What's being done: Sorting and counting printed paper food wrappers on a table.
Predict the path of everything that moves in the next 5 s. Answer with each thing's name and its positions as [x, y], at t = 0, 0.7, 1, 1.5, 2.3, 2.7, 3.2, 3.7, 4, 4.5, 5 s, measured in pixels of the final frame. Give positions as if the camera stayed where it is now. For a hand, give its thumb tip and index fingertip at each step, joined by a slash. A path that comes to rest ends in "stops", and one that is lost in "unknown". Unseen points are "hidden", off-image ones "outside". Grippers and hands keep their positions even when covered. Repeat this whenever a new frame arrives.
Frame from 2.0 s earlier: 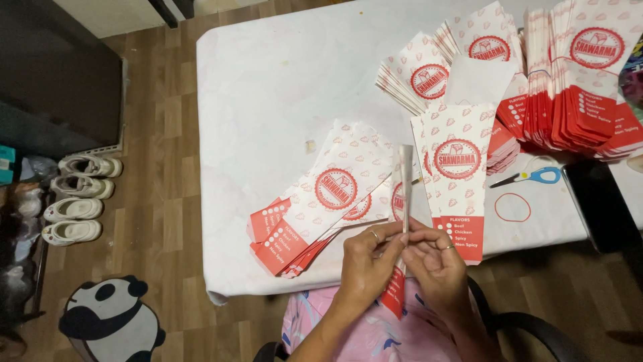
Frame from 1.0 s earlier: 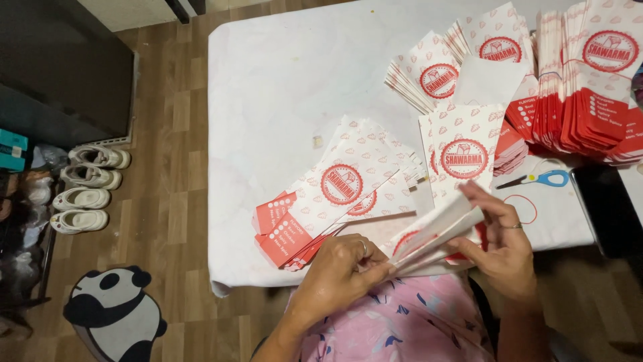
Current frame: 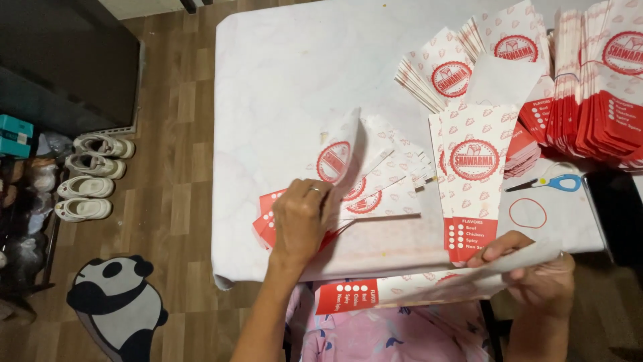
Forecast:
bunch of red and white shawarma wrappers: [437, 286] [418, 266] [418, 261] [444, 303] [418, 268] [424, 258] [425, 261] [466, 300] [422, 279] [422, 264] [421, 263]
red and white shawarma wrapper: hidden hidden hidden [379, 220] [347, 187] [347, 187] [347, 187] hidden hidden hidden hidden
red and white shawarma wrapper: hidden hidden hidden hidden hidden hidden [423, 236] [362, 191] [359, 189] stops
left hand: [333, 188]/[327, 194] [386, 264]/[378, 266] [390, 265]/[378, 264] [350, 218]/[346, 220] [387, 271]/[383, 268] [384, 261]/[377, 269] [388, 266]/[377, 266] [326, 192]/[327, 194] [372, 220]/[352, 234] [391, 266]/[382, 267] [394, 275]/[379, 272]
right hand: [513, 275]/[499, 265] [472, 250]/[479, 237] [472, 256]/[494, 227] [515, 286]/[516, 286] [463, 242]/[465, 228] [468, 241]/[480, 216] [465, 255]/[484, 231] [543, 274]/[529, 269] [478, 247]/[478, 238] [469, 248]/[488, 219] [467, 258]/[485, 239]

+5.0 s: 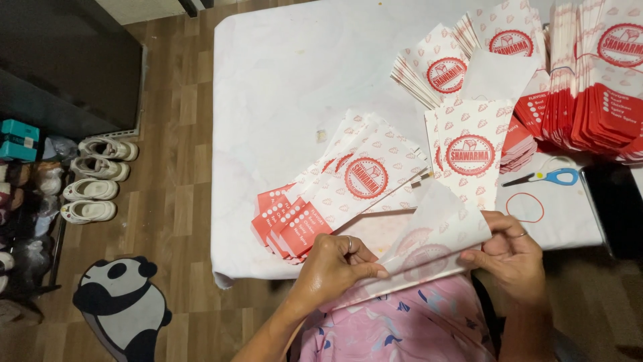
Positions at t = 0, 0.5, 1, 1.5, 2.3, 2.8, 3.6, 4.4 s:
bunch of red and white shawarma wrappers: [417, 261] [455, 282] [423, 264] [424, 271] [419, 269] [470, 313] [415, 260] [416, 265]
red and white shawarma wrapper: [422, 233] [356, 204] [362, 201] stops
red and white shawarma wrapper: hidden hidden hidden hidden [419, 249] [354, 197] [331, 186] [331, 186]
left hand: [389, 274]/[374, 271] [321, 191]/[320, 192] [390, 270]/[375, 279] [391, 276]/[386, 278] [379, 262]/[374, 270] [313, 192]/[314, 197] [384, 266]/[375, 267] [377, 259]/[363, 256]
right hand: [464, 256]/[480, 236] [529, 266]/[532, 260] [475, 242]/[481, 235] [471, 245]/[477, 234] [474, 263]/[480, 246] [564, 290]/[536, 272] [463, 245]/[480, 219] [476, 275]/[482, 265]

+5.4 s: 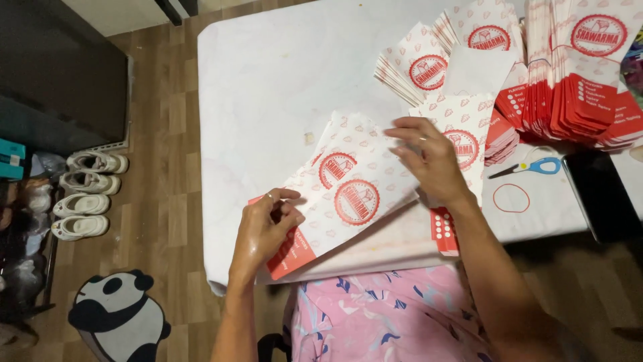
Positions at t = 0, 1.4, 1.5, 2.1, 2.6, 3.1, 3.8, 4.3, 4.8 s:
bunch of red and white shawarma wrappers: hidden [376, 223] [379, 225] [391, 237] [398, 243] [438, 282] [403, 240] [408, 235] [409, 232]
red and white shawarma wrapper: [342, 213] [324, 194] [324, 194] [324, 194] [324, 194] hidden hidden hidden hidden
red and white shawarma wrapper: hidden hidden hidden hidden [401, 211] [341, 186] stops
left hand: [300, 223]/[297, 200] [369, 216]/[373, 211] [365, 217]/[369, 218] [371, 243]/[361, 249] [377, 250]/[356, 252] [330, 178]/[323, 189] [377, 248]/[367, 251] [377, 248]/[361, 247] [381, 248]/[343, 240]
right hand: [398, 149]/[393, 134] [376, 240]/[389, 217] [384, 233]/[404, 208] [431, 225]/[448, 198] [434, 244]/[436, 229] [493, 248]/[480, 237] [453, 223]/[473, 193] [449, 241]/[453, 223] [454, 232]/[471, 212]

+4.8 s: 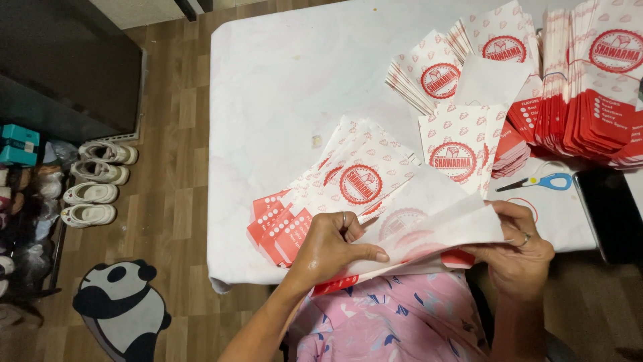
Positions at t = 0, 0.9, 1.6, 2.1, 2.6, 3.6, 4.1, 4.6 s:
bunch of red and white shawarma wrappers: [417, 241] [433, 283] [418, 274] [428, 263] [470, 315] [437, 260] [491, 288] [458, 222]
red and white shawarma wrapper: [407, 219] [346, 196] [344, 197] [344, 197] hidden hidden hidden hidden
red and white shawarma wrapper: hidden hidden hidden [428, 237] [359, 191] [341, 193] hidden hidden
red and white shawarma wrapper: hidden hidden hidden hidden hidden [422, 237] [339, 188] [346, 183]
left hand: [388, 256]/[349, 246] [327, 196]/[328, 200] [388, 307]/[391, 268] [375, 267]/[368, 272] [308, 186]/[307, 186] [373, 256]/[367, 259] [316, 192]/[312, 193] [374, 252]/[352, 202]
right hand: [463, 244]/[481, 225] [551, 278]/[558, 264] [498, 260]/[504, 249] [493, 260]/[501, 251] [614, 303]/[582, 288] [499, 261]/[504, 254] [565, 270]/[578, 260] [519, 248]/[525, 236]

